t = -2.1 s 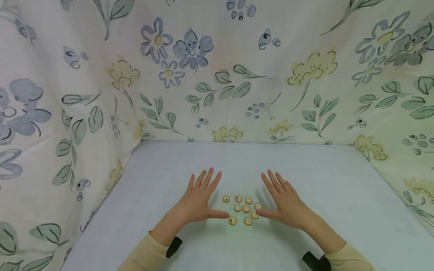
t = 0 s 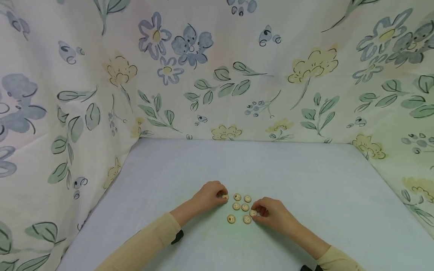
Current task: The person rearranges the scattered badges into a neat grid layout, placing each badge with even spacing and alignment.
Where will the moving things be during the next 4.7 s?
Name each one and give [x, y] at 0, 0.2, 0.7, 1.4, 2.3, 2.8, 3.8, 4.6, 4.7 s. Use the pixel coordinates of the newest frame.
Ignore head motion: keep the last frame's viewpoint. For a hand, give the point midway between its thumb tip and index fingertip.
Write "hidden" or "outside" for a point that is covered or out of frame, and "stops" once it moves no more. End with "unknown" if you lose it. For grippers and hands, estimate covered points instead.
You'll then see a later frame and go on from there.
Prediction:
round wooden badge: [225, 197] [225, 197] [225, 197] [224, 191] [218, 172] [219, 169] stops
left hand: [227, 199] [226, 199] [226, 200] [224, 193] [218, 172] [219, 170] [219, 169] [218, 181] [220, 186]

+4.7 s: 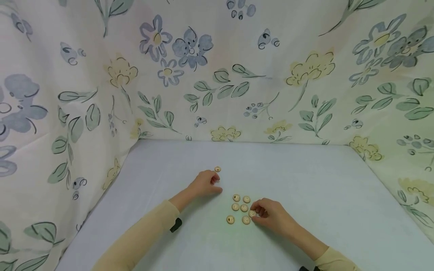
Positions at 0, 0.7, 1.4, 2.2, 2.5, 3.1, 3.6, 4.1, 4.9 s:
round wooden badge: [231, 219] [231, 219] [231, 219] [230, 220] [231, 220] [231, 218] [233, 196] [237, 180] [240, 172]
left hand: [220, 186] [233, 214] [233, 222] [233, 223] [232, 223] [233, 221] [235, 199] [238, 181] [240, 173]

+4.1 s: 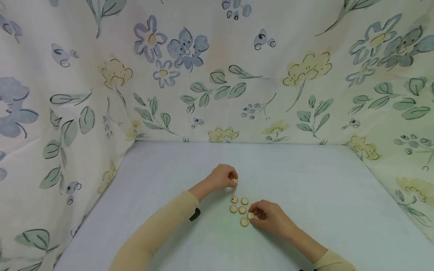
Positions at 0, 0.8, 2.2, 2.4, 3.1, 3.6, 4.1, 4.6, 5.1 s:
round wooden badge: [235, 181] [237, 174] stops
left hand: [236, 183] [238, 175] [237, 173] [234, 175] [233, 206] [235, 214] stops

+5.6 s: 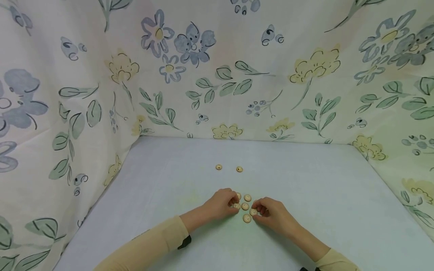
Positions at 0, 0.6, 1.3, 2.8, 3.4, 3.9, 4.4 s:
round wooden badge: [237, 205] [236, 206] [248, 183] [259, 171] stops
left hand: [238, 208] [237, 209] [249, 185] [258, 171] [257, 171] [248, 172] [241, 189]

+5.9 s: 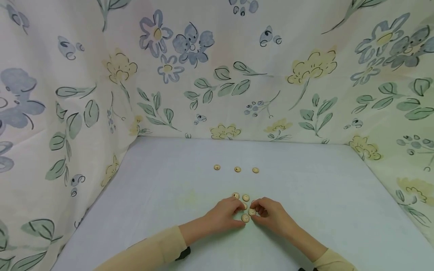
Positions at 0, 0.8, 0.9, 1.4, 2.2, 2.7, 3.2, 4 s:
round wooden badge: [245, 218] [245, 218] [245, 218] [246, 218] [245, 215] [246, 205] [254, 187] [259, 186]
left hand: [244, 219] [246, 220] [246, 220] [245, 221] [245, 219] [246, 208] [253, 189] [257, 189]

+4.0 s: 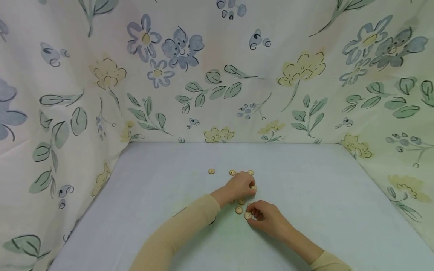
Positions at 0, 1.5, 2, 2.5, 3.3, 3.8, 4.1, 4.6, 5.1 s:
left hand: [252, 192] [243, 189] [232, 199] [228, 207] [229, 223] [228, 214] [231, 204] stops

